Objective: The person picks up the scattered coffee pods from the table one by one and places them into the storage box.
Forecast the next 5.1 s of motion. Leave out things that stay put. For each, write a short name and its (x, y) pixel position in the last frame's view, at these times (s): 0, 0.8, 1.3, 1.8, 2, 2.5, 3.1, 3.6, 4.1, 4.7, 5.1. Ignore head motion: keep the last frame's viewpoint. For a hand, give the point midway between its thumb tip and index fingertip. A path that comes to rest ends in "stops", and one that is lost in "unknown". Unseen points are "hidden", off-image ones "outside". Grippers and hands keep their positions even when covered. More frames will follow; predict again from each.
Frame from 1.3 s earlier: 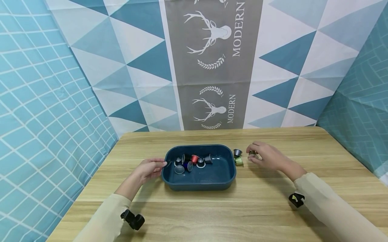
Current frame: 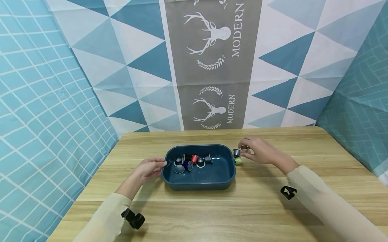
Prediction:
green coffee pod: (245, 148) (240, 146) (235, 146) (226, 145) (222, 146) (215, 147) (206, 149) (197, 155) (196, 173) stops
right hand: (238, 153) (234, 151) (229, 149) (219, 148) (216, 148) (209, 150) (201, 152) (193, 158) (191, 161) (200, 157) (210, 153)

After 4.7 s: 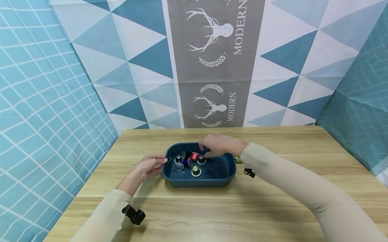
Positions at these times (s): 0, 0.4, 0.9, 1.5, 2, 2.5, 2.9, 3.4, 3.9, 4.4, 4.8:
light green coffee pod: (238, 160) (238, 160) (238, 160) (238, 160) (239, 158) (240, 161) (240, 162) (242, 159) (244, 158) (245, 155) (243, 154)
right hand: (200, 155) (211, 151) (223, 146) (233, 152) (235, 158) (237, 163) (236, 164) (237, 162) (239, 160) stops

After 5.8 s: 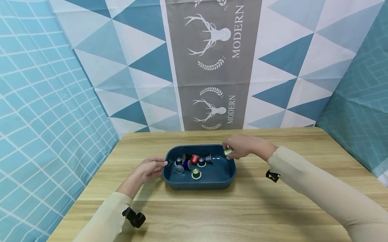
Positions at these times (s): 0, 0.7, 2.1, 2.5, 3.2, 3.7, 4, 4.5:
light green coffee pod: (228, 152) (214, 152) (214, 160) stops
right hand: (224, 157) (211, 156) (196, 157) (203, 154) (215, 147) (223, 149) (225, 148) (231, 152)

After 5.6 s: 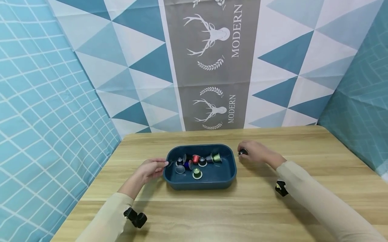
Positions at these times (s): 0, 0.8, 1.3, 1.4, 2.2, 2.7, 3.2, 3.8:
dark blue-gray coffee pod: (243, 152) (232, 147) (223, 151) (223, 151) (222, 151) (218, 153) (214, 151) (213, 153)
right hand: (237, 155) (226, 151) (218, 154) (218, 155) (215, 154) (211, 156) (208, 155) (207, 156)

